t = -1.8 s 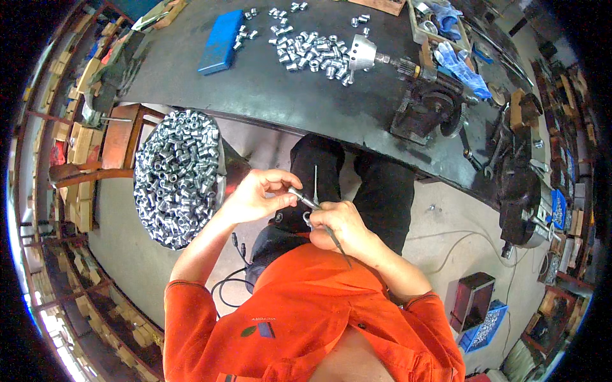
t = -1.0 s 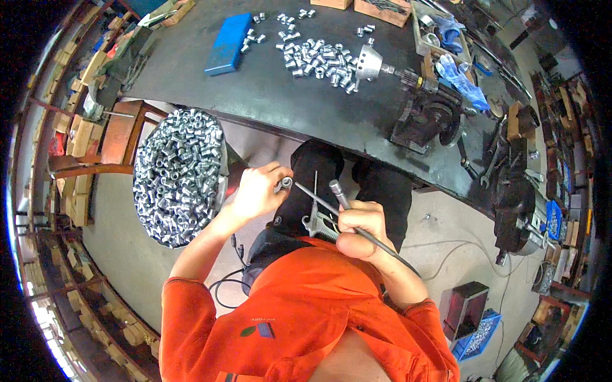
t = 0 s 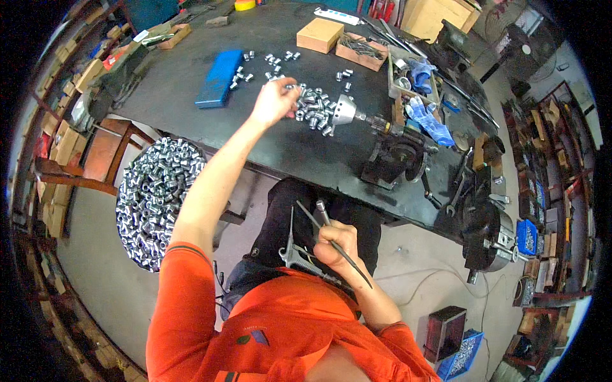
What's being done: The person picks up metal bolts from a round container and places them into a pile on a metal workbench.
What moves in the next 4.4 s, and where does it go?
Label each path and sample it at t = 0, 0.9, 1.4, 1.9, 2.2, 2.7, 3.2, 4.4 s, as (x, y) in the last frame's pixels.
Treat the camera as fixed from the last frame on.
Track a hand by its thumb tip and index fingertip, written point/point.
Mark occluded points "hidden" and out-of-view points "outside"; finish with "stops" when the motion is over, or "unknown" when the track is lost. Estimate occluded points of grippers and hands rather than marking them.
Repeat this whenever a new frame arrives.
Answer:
long thin metal file: (335, 244) (336, 239) (330, 240) (327, 241) (317, 241) (315, 254) (316, 259) (325, 254)
cylindrical steel plug gauge: (324, 215) (321, 218) (314, 219) (314, 220) (302, 221) (294, 228) (291, 231) (303, 225)
small silver metal fitting: hidden hidden hidden hidden hidden (232, 203) (272, 217) (268, 219)
left hand: (299, 94)/(297, 88) (241, 157)/(247, 147) (176, 186)/(176, 183) (174, 185)/(172, 183) (167, 187)/(163, 186) (227, 196)/(233, 185) (267, 207)/(276, 217) (270, 223)/(273, 211)
right hand: (320, 243)/(330, 244) (322, 242)/(328, 245) (316, 246)/(323, 246) (313, 249)/(319, 248) (305, 249)/(312, 249) (297, 258)/(306, 255) (299, 262)/(306, 260) (304, 260)/(319, 256)

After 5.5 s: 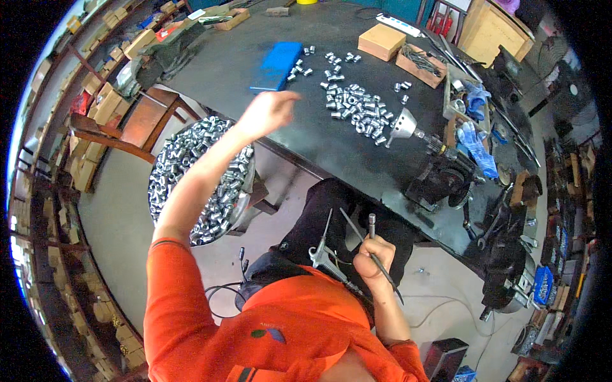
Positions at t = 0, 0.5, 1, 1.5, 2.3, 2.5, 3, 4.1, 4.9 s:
long thin metal file: (373, 255) (363, 252) (361, 256) (341, 268) (338, 267) (359, 267) (351, 265) (378, 262) (370, 260)
cylindrical steel plug gauge: (372, 227) (362, 228) (355, 228) (324, 235) (321, 239) (345, 235) (332, 230) (379, 235) (367, 233)
small silver metal fitting: hidden hidden (235, 138) (304, 217) (311, 224) (298, 211) (305, 222) (361, 114) hidden
left hand: (291, 106)/(299, 98) (227, 150)/(231, 146) (235, 146)/(237, 140) (300, 207)/(307, 222) (313, 232)/(318, 227) (302, 218)/(305, 209) (305, 228)/(311, 216) (361, 122)/(361, 112) (235, 129)/(231, 126)
right hand: (358, 254)/(367, 257) (350, 255)/(361, 256) (345, 255)/(356, 257) (322, 267)/(334, 265) (324, 267)/(329, 265) (343, 266)/(354, 267) (327, 263)/(342, 262) (365, 262)/(372, 264) (355, 261)/(362, 262)

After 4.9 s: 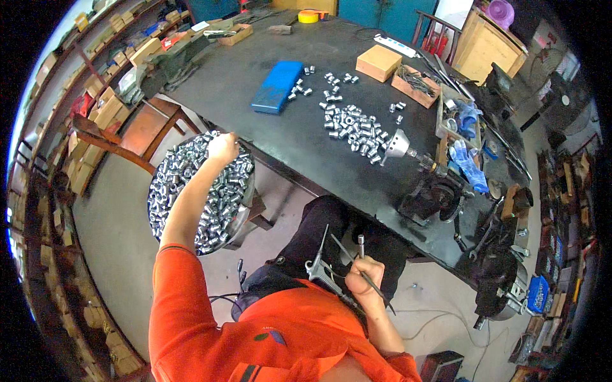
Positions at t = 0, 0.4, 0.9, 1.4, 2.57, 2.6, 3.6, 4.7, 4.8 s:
long thin metal file: (364, 273) (363, 274) (359, 275) (339, 282) (348, 284) (353, 283) (356, 278) stops
cylindrical steel plug gauge: (361, 247) (360, 248) (355, 249) (325, 252) (330, 253) (338, 252) (353, 250) stops
small silver metal fitting: hidden hidden hidden (298, 232) (299, 228) (294, 227) (320, 190) hidden hidden
left hand: (236, 144)/(232, 141) (236, 147)/(231, 144) (236, 151)/(232, 149) (294, 223)/(302, 220) (302, 237)/(304, 229) (299, 236)/(303, 227) (321, 196)/(322, 186) (235, 159)/(227, 158) (236, 160)/(232, 154)
right hand: (350, 273)/(357, 275) (349, 274)/(357, 277) (346, 275)/(354, 277) (323, 281)/(334, 280) (330, 284)/(340, 281) (332, 285)/(343, 282) (339, 276)/(351, 277) stops

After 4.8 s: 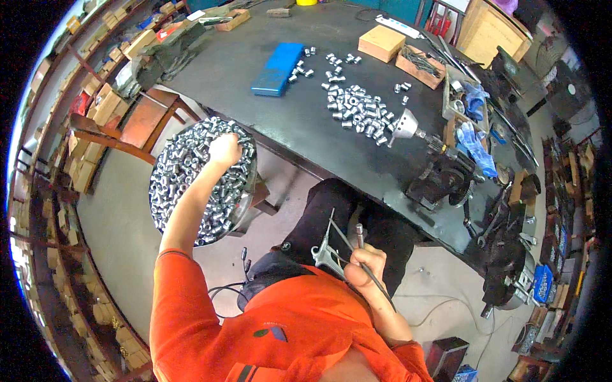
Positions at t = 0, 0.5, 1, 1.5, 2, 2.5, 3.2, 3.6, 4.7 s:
long thin metal file: (364, 265) (355, 265) (348, 268) (347, 266) (374, 269) (353, 255) (379, 257) (377, 258) (370, 260)
cylindrical steel plug gauge: (361, 237) (348, 237) (334, 235) (331, 239) (368, 238) (341, 222) (381, 228) (379, 231) (367, 232)
small silver metal fitting: hidden (282, 160) (337, 217) (343, 226) (325, 209) (338, 216) (367, 89) (420, 87) (420, 87)
left hand: (239, 145)/(235, 139) (270, 167)/(276, 156) (317, 205)/(322, 223) (324, 235)/(331, 227) (309, 210)/(314, 202) (324, 223)/(330, 212) (364, 96)/(360, 85) (270, 110)/(273, 102) (237, 157)/(235, 147)
right hand: (348, 263)/(358, 266) (335, 266)/(350, 267) (328, 268)/(342, 265) (328, 268)/(336, 264) (355, 272)/(371, 271) (333, 251)/(348, 251) (363, 253)/(373, 258) (365, 256)/(373, 259) (355, 259)/(364, 262)

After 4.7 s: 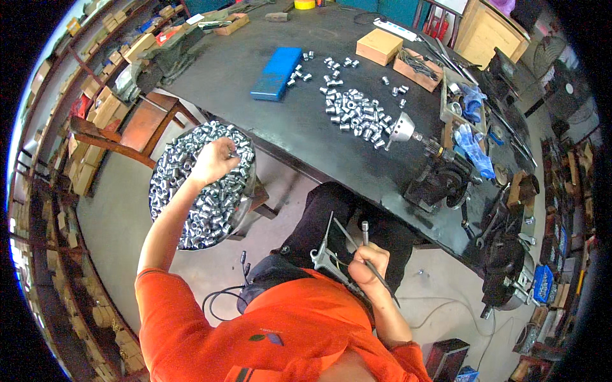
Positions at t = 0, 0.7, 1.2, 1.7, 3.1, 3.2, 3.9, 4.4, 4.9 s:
long thin metal file: (368, 262) (352, 264) (342, 261) (349, 263) (373, 262) (378, 262) (368, 259) (367, 261) (348, 267)
cylindrical steel plug gauge: (365, 234) (341, 234) (324, 231) (327, 236) (374, 234) (380, 234) (366, 231) (363, 233) (333, 238)
small silver metal fitting: (232, 153) (304, 193) (314, 218) (321, 219) (357, 96) (356, 94) hidden hidden hidden
left hand: (236, 161)/(234, 151) (310, 204)/(309, 199) (311, 224)/(319, 214) (326, 230)/(329, 222) (358, 105)/(358, 94) (359, 102)/(356, 94) (208, 145)/(211, 135) (208, 142)/(208, 136) (279, 203)/(283, 191)
right hand: (354, 261)/(362, 264) (332, 265)/(342, 263) (326, 265)/(334, 260) (329, 262)/(335, 261) (359, 257)/(370, 261) (363, 258)/(372, 262) (357, 258)/(363, 260) (349, 260)/(360, 263) (327, 268)/(341, 267)

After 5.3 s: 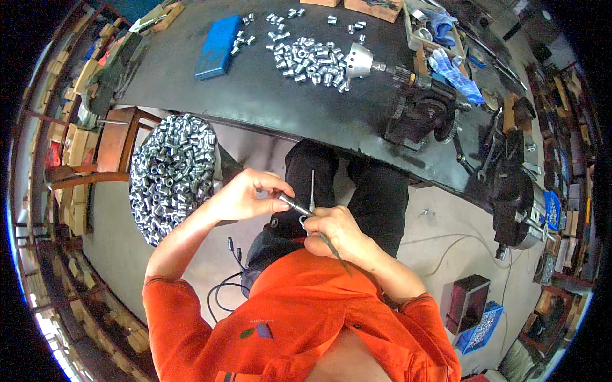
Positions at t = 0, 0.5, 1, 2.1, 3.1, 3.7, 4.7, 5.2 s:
long thin metal file: (325, 239) (351, 231) (338, 225) (482, 137) (476, 141) stops
cylindrical steel plug gauge: (300, 209) (329, 200) (309, 190) (477, 134) hidden hidden hidden hidden
gray air blow gun: (307, 223) (307, 223) (307, 223) (307, 223) (317, 227) (411, 267) (441, 264) (570, 241)
small silver metal fitting: (284, 197) (272, 181) (287, 190) (256, 74) (259, 71) (261, 70) (253, 72) (259, 70)
left hand: (286, 207)/(290, 196) (275, 189)/(280, 176) (288, 196)/(291, 182) (251, 84)/(250, 70) (254, 78)/(253, 69) (256, 77)/(256, 67) (250, 81)/(247, 69) (250, 79)/(249, 68)
right hand: (310, 241)/(318, 236) (328, 237)/(341, 233) (313, 226)/(327, 223) (470, 155)/(474, 146) (336, 240)/(346, 211) (417, 271)/(419, 268) (432, 269)/(431, 263) (556, 228)/(555, 229)

